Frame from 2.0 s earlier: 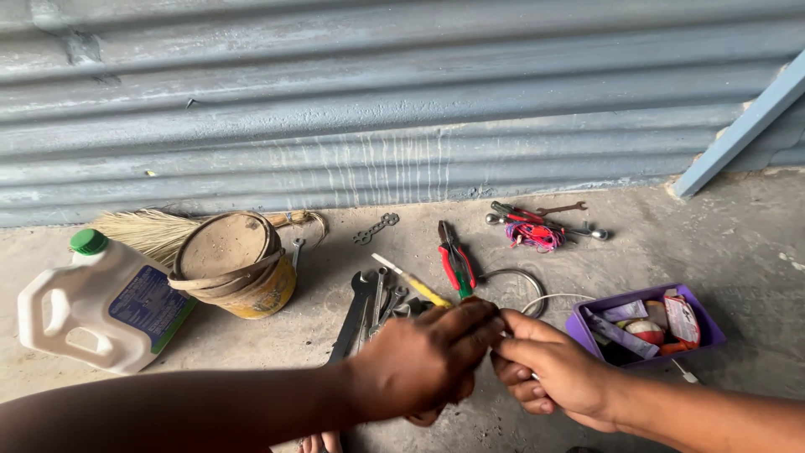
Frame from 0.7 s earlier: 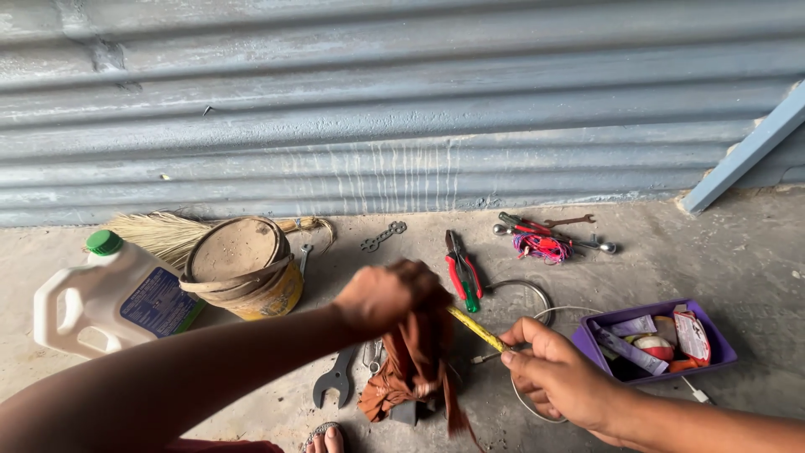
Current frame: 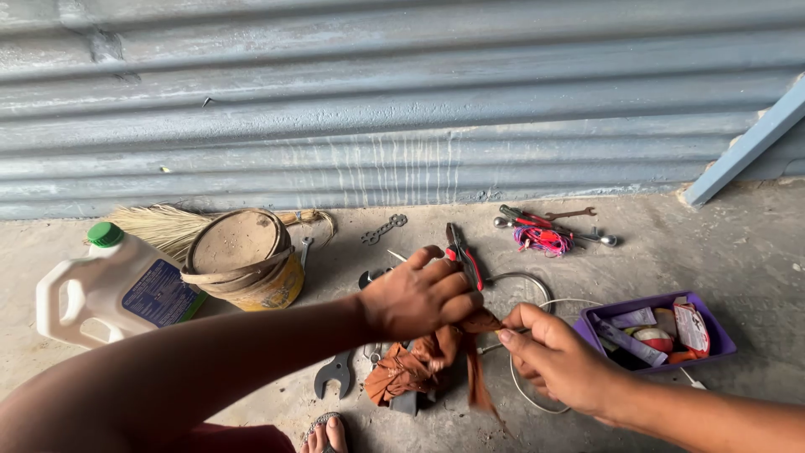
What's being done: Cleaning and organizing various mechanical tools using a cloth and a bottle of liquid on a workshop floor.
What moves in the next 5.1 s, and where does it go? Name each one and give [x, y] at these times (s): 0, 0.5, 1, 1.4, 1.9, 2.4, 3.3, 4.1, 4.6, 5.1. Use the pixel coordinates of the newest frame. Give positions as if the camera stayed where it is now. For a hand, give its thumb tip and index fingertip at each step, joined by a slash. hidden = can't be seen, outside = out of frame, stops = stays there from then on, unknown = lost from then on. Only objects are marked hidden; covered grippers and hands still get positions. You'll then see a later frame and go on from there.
yellow-handled screwdriver: [453, 296] [487, 325] [479, 336] [440, 337] [488, 328] [483, 331] [455, 315] hidden hidden hidden
rust-brown cloth: [421, 360] [414, 358] [416, 360] [434, 371] [411, 355] [413, 357] [420, 364] [405, 321] stops
left hand: [458, 342]/[471, 298] [437, 312]/[440, 294] [435, 338]/[453, 309] [479, 392]/[493, 333] [432, 324]/[435, 302] [426, 329]/[436, 307] [472, 325]/[478, 309] [465, 257]/[450, 245] [442, 281]/[441, 273] [462, 275]/[453, 269]
right hand: [505, 337]/[506, 346] [511, 348]/[520, 331] [507, 351]/[518, 345] [502, 367]/[509, 342] [509, 350]/[523, 328] [504, 353]/[518, 329] [498, 334]/[504, 310] [495, 255]/[499, 250] [493, 300]/[491, 286] [502, 290]/[510, 285]

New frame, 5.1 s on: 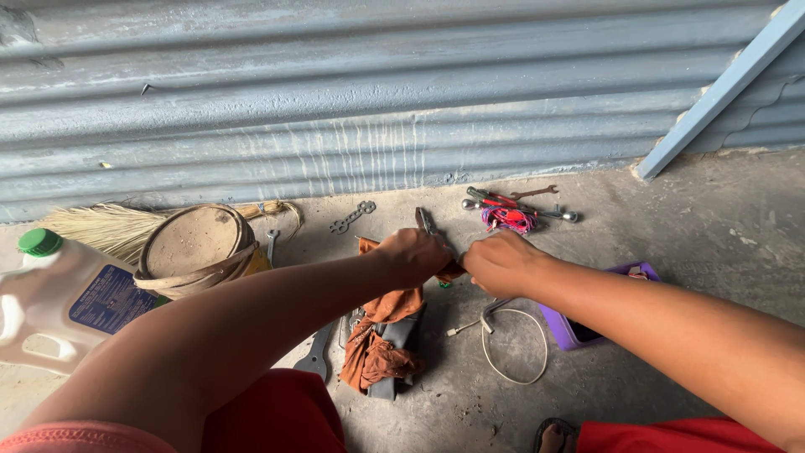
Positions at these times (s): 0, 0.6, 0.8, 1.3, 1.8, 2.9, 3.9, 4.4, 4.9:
yellow-handled screwdriver: hidden hidden hidden hidden hidden [416, 263] [436, 268] stops
left hand: [437, 265]/[428, 260] [448, 259]/[432, 255] [449, 252]/[433, 248] [454, 269]/[434, 256] [449, 273]/[430, 268] [437, 268]/[442, 258] [430, 271]/[431, 261] [430, 269]/[427, 262] [424, 266]/[424, 254]
right hand: [478, 279]/[486, 273] [468, 271]/[476, 258] [472, 269]/[479, 253] [472, 285]/[484, 274] [478, 278]/[482, 270] [461, 288]/[456, 278] [483, 290]/[489, 273] [488, 293]/[482, 287] [476, 279]/[475, 284]

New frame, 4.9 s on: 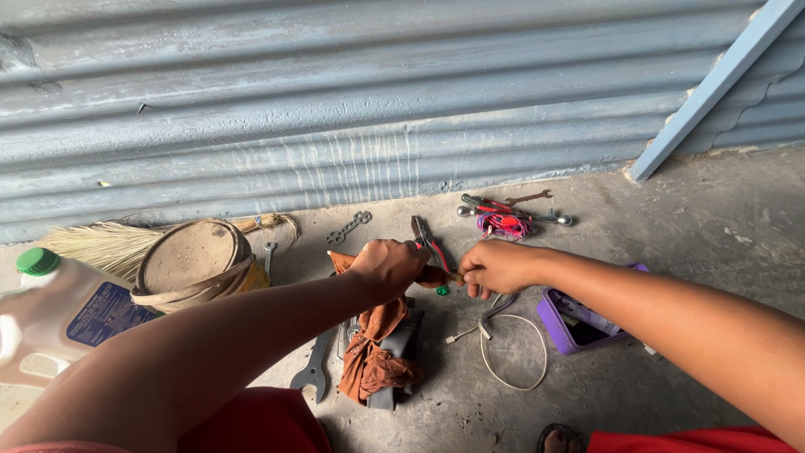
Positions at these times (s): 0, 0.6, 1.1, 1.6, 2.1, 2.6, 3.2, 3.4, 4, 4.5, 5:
yellow-handled screwdriver: [430, 273] [428, 275] [417, 276] [424, 269] hidden hidden [424, 220] [409, 244] [422, 229] [405, 242] [409, 242]
rust-brown cloth: [380, 327] [380, 328] [380, 331] [379, 328] [385, 328] [387, 331] [370, 303] [382, 312] [376, 307] [390, 308] [395, 321]
left hand: [416, 271]/[415, 260] [419, 273]/[419, 263] [421, 278]/[423, 273] [420, 269]/[419, 267] [436, 272]/[431, 272] [449, 274]/[434, 277] [391, 231]/[383, 230] [417, 245]/[407, 251] [411, 237]/[406, 241] [436, 251]/[433, 244] [446, 277]/[441, 267]
right hand: [467, 282]/[466, 288] [459, 280]/[462, 293] [455, 281]/[448, 292] [475, 269]/[472, 278] [457, 274]/[463, 263] [445, 272]/[451, 279] [485, 213]/[500, 207] [466, 234]/[483, 234] [485, 216]/[503, 212] [470, 228]/[487, 230] [465, 268]/[470, 268]

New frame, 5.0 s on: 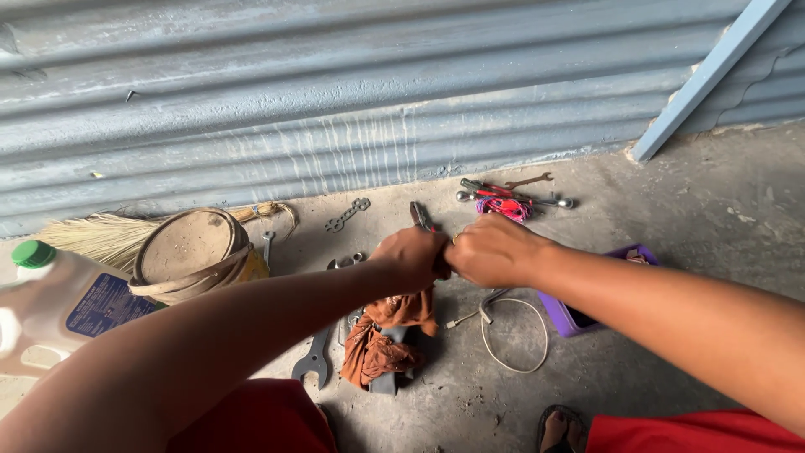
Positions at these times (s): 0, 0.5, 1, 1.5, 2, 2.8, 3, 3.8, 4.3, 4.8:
yellow-handled screwdriver: [406, 235] [410, 236] [410, 242] [411, 239] [396, 244] [407, 251] [364, 266] [433, 225] [447, 227] [386, 251]
rust-brown cloth: [394, 315] [400, 296] [375, 311] [363, 312] [388, 307] [356, 316] [365, 340] [362, 328] [372, 341] [368, 268]
left hand: [444, 270]/[439, 260] [443, 242]/[439, 232] [420, 250]/[417, 250] [398, 256]/[387, 246] [426, 256]/[420, 241] [384, 260]/[379, 246] [440, 277]/[434, 265] [378, 280]/[370, 280] [439, 303]/[428, 307] [334, 218]/[355, 207]
right hand: [464, 260]/[468, 260] [472, 219]/[480, 210] [475, 233]/[484, 231] [474, 237]/[490, 226] [473, 237]/[484, 236] [472, 260]/[485, 259] [452, 276]/[471, 280] [507, 174]/[505, 188] [433, 255]/[430, 246] [391, 282]/[384, 275]

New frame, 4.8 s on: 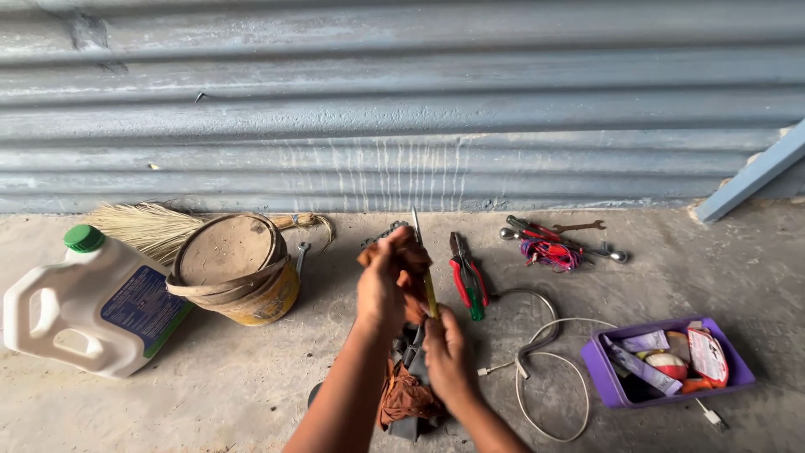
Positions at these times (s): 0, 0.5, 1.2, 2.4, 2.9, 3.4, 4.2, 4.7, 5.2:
yellow-handled screwdriver: [428, 284] [403, 310] [414, 301] [420, 276] [436, 274] [436, 280] [411, 296] [427, 269] [452, 275]
rust-brown cloth: [407, 302] [399, 302] [406, 308] [425, 283] [440, 289] [441, 288] [396, 287] [369, 283] [436, 300]
left hand: [379, 243]/[402, 234] [398, 247]/[375, 242] [405, 254]/[405, 254] [437, 268]/[427, 252] [440, 281]/[443, 275] [442, 290]/[440, 282] [390, 252]/[389, 251] [360, 252]/[371, 225] [445, 306]/[440, 284]
right hand: [429, 320]/[421, 310] [406, 338]/[395, 325] [426, 324]/[410, 323] [443, 317]/[439, 306] [452, 308]/[446, 315] [454, 311]/[451, 321] [429, 313]/[427, 314] [438, 299]/[422, 304] [480, 308]/[477, 315]

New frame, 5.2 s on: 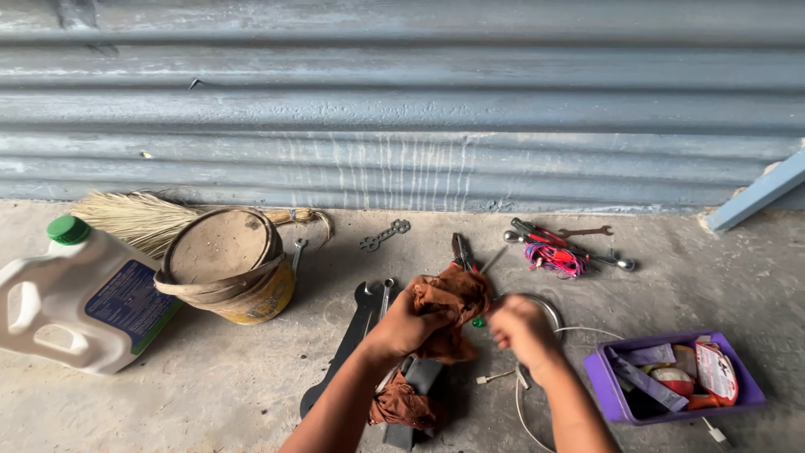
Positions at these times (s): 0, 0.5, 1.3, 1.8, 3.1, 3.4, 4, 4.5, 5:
yellow-handled screwdriver: [463, 283] [469, 315] [451, 313] [453, 308] [453, 303] [466, 300] [454, 307] [455, 303] [516, 303]
rust-brown cloth: [445, 308] [449, 338] [466, 334] [465, 336] [455, 340] [429, 352] [451, 346] [458, 338] [458, 361]
left hand: [455, 315]/[449, 291] [438, 343]/[450, 312] [462, 327]/[465, 297] [460, 328]/[462, 298] [460, 317]/[461, 293] [442, 336]/[443, 303] [461, 326]/[462, 300] [475, 324]/[470, 296] [455, 334]/[463, 309]
right hand: [490, 316]/[486, 323] [513, 295]/[505, 286] [495, 294]/[499, 285] [495, 289]/[500, 283] [495, 282]/[502, 279] [514, 280]/[524, 273] [494, 282]/[500, 278] [493, 282]/[499, 276] [612, 261]/[594, 266]

